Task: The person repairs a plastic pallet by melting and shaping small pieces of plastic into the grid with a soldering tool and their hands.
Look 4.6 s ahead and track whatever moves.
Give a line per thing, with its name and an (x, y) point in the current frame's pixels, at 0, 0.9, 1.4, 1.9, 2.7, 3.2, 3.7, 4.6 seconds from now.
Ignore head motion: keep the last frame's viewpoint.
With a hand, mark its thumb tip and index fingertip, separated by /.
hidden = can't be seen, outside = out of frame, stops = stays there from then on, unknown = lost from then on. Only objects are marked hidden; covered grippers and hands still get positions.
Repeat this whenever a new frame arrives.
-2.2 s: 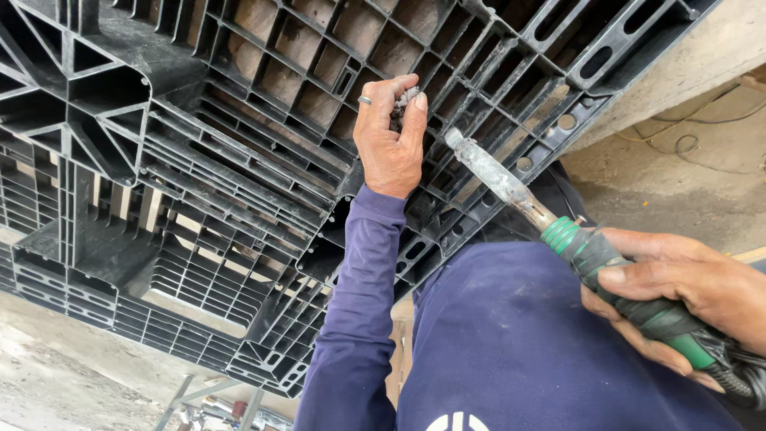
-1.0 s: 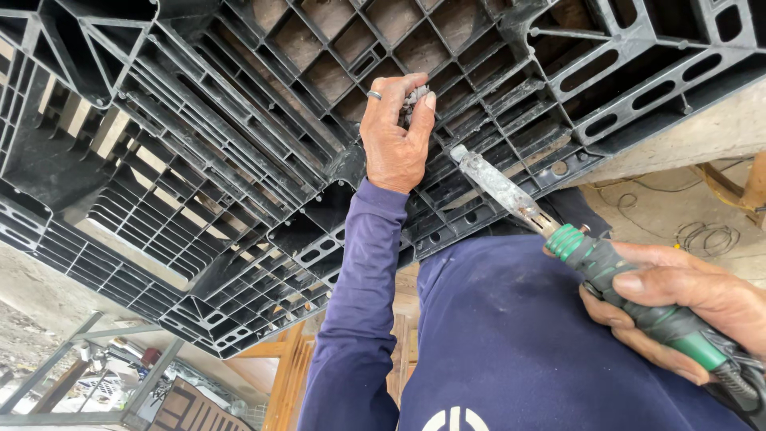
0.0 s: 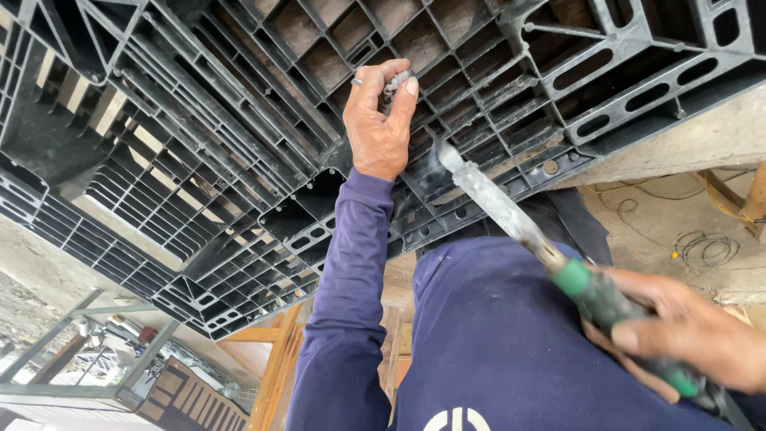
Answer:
green-handled soldering iron: (572, 278) (562, 230) (561, 238) (566, 245) (603, 180) (610, 178) (637, 242) (629, 176)
small lump of grey plastic scrap: (396, 86) (391, 84) (391, 83) (386, 78) (385, 66) (380, 72) (380, 70) (384, 57)
left hand: (412, 82)/(405, 66) (411, 78)/(404, 62) (409, 77)/(403, 61) (405, 71)/(395, 53) (399, 60)/(388, 43) (395, 61)/(383, 46) (395, 61)/(384, 47) (400, 50)/(387, 33)
right hand: (614, 335)/(580, 309) (575, 281)/(586, 213) (572, 286)/(578, 219) (571, 290)/(575, 248) (654, 182)/(596, 208) (656, 168)/(611, 203) (690, 261)/(662, 258) (753, 243)/(737, 210)

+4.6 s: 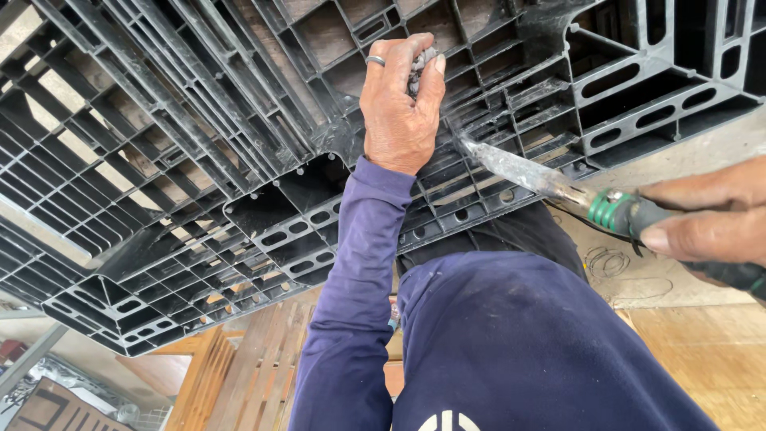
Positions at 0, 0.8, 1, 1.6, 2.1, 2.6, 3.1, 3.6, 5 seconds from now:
black plastic pallet: (245, 114) (245, 114) (245, 114) (245, 114) (65, 29) (64, 58) (121, 67) (226, 143) (306, 71)
green-handled soldering iron: (610, 212) (587, 243) (593, 239) (756, 49) outside outside (545, 178) (491, 193) (586, 14)
small lump of grey plastic scrap: (420, 66) hidden hidden (610, 155) hidden hidden hidden hidden hidden
left hand: (438, 61)/(429, 41) (495, 146)/(512, 118) (518, 137)/(536, 112) (620, 160)/(622, 135) (637, 109)/(645, 73) (601, 123)/(597, 114) (514, 255)/(506, 249) (464, 292)/(446, 283) (486, 246)/(470, 212)
right hand: (712, 287)/(696, 255) (587, 293)/(595, 234) (587, 288)/(600, 229) (711, 123)/outside (678, 18)/outside (666, 28)/outside (545, 227)/(565, 170) (507, 246)/(505, 190) (613, 88)/outside

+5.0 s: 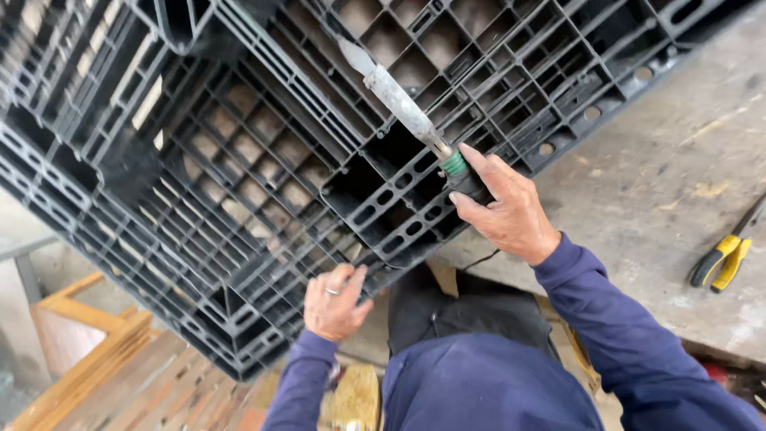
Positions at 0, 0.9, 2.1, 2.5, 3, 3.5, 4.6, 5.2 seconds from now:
black plastic pallet: (281, 120) (313, 155) (287, 162) (272, 172) (239, 161) stops
green-handled soldering iron: (440, 150) (474, 195) (526, 164) (545, 272) (528, 339) (524, 317) (506, 319) (515, 323)
small lump of grey plastic scrap: hidden hidden hidden hidden (355, 137) (366, 138) (380, 144) (384, 149)
left hand: (372, 299)/(364, 264) (440, 225)/(441, 207) (497, 216)/(472, 197) (448, 260)/(433, 225) (359, 146)/(343, 120) (374, 143)/(355, 113) (379, 152)/(379, 133) (382, 156)/(383, 139)
right hand: (454, 200)/(459, 144) (474, 245)/(494, 194) (520, 213)/(545, 164) (543, 317)/(535, 272) (551, 356)/(539, 333) (548, 321)/(539, 335) (519, 328)/(515, 334) (527, 334)/(525, 341)

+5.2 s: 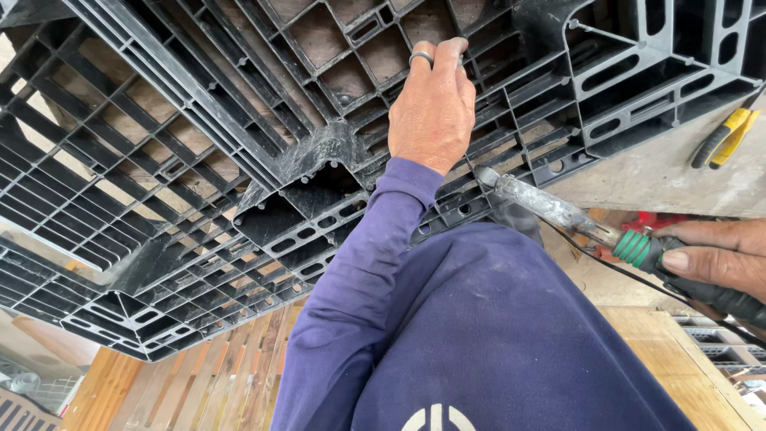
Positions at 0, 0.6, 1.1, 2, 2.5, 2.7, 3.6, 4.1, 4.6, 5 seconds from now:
green-handled soldering iron: (632, 248) (636, 244) (659, 242) (624, 251) (622, 235) (624, 242) (597, 248) (605, 234) (606, 227) (595, 272)
small lump of grey plastic scrap: (462, 59) (462, 59) (463, 59) (465, 61) (463, 60) (464, 61) (448, 54) (446, 46) (447, 38) (452, 120)
left hand: (462, 69)/(458, 42) (463, 70)/(459, 44) (463, 71)/(460, 43) (465, 69)/(464, 44) (465, 68)/(465, 44) (464, 71)/(464, 45) (453, 57)/(453, 34) (450, 49)/(452, 22) (453, 41)/(455, 13) (445, 141)/(449, 111)
right hand: (659, 261)/(640, 263) (660, 260)/(645, 262) (676, 282)/(658, 264) (651, 272)/(635, 255) (648, 249)/(637, 245) (645, 254)/(637, 248) (626, 304)/(620, 236) (630, 279)/(623, 217) (633, 270)/(624, 210) (619, 316)/(614, 270)

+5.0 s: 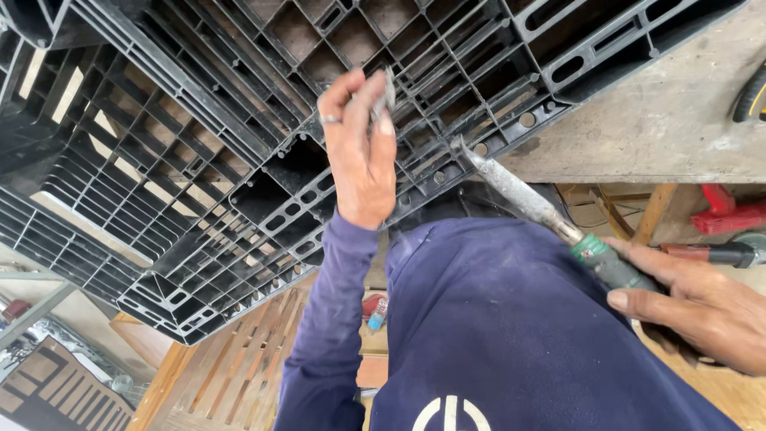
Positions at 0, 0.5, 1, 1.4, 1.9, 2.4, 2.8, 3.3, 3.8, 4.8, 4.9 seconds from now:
green-handled soldering iron: (589, 251) (551, 264) (544, 261) (545, 264) (547, 240) (543, 242) (553, 242) (566, 231) (548, 278) (544, 270) (544, 265)
small lump of grey plastic scrap: (384, 96) (407, 141) (401, 136) (403, 135) (394, 121) (399, 123) (403, 127) (404, 127) (431, 118) (473, 102) (474, 100)
left hand: (383, 118)/(377, 87) (410, 157)/(406, 132) (403, 152)/(397, 127) (404, 153)/(399, 127) (392, 141)/(392, 121) (395, 142)/(395, 122) (397, 148)/(397, 127) (398, 148)/(398, 128) (422, 139)/(429, 115) (463, 126)/(477, 99) (461, 129)/(476, 100)
right hand: (614, 295)/(613, 249) (582, 265)/(538, 282) (589, 262)/(529, 285) (592, 265)/(532, 286) (557, 292)/(567, 225) (558, 291)/(562, 229) (556, 291)/(571, 228) (573, 281)/(584, 221) (581, 307)/(556, 303) (585, 293)/(537, 304) (585, 291)/(538, 301)

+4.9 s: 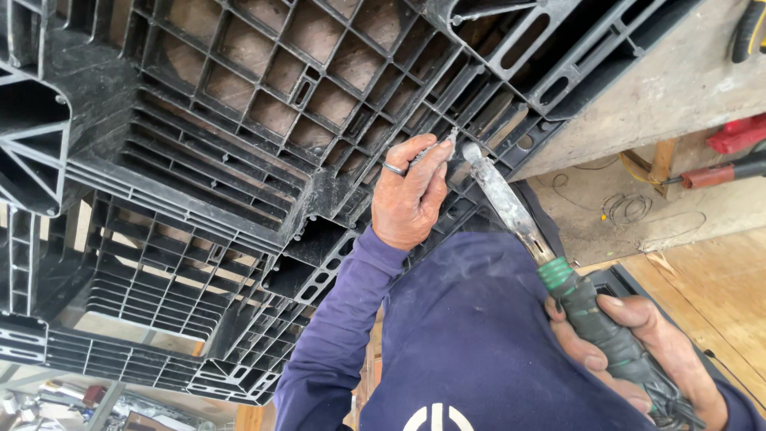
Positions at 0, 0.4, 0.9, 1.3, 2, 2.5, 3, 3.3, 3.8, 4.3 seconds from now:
green-handled soldering iron: (559, 278) (626, 278) (559, 256) (574, 241) (575, 249) (578, 240) (581, 224) (580, 218) (585, 221) (592, 216)
small lump of grey plastic scrap: (446, 142) (439, 146) (409, 162) (424, 153) (424, 153) (421, 158) (429, 108) hidden hidden hidden
left hand: (443, 169)/(447, 146) (436, 165)/(436, 143) (407, 183)/(400, 158) (419, 178)/(417, 155) (424, 169)/(417, 139) (422, 174)/(413, 146) (452, 125)/(451, 85) (454, 105)/(452, 89) stops
right hand: (605, 298)/(561, 314) (630, 321)/(629, 280) (579, 308)/(572, 246) (583, 292)/(581, 229) (593, 288)/(586, 233) (603, 281)/(593, 236) (610, 252)/(588, 215) (610, 247)/(585, 211) (618, 249)/(585, 214) (626, 244)/(599, 211)

